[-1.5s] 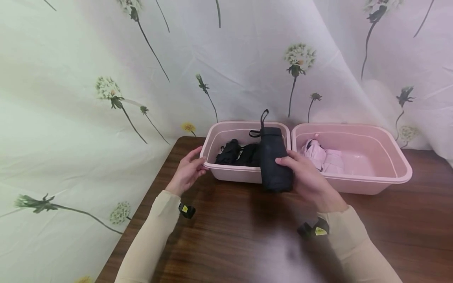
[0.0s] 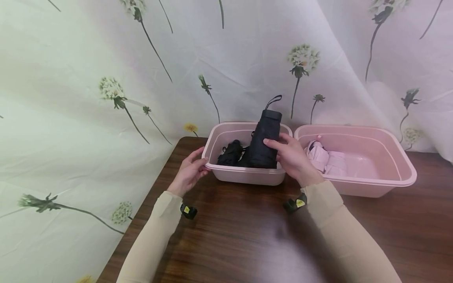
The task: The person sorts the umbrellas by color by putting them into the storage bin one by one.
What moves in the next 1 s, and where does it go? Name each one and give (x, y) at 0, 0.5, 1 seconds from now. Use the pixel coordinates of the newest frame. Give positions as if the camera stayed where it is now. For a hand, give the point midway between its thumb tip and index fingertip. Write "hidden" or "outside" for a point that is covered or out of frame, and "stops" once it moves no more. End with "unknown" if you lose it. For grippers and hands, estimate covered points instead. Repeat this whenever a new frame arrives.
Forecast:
black folded umbrella with wrist strap: (265, 141) (260, 141) (254, 143)

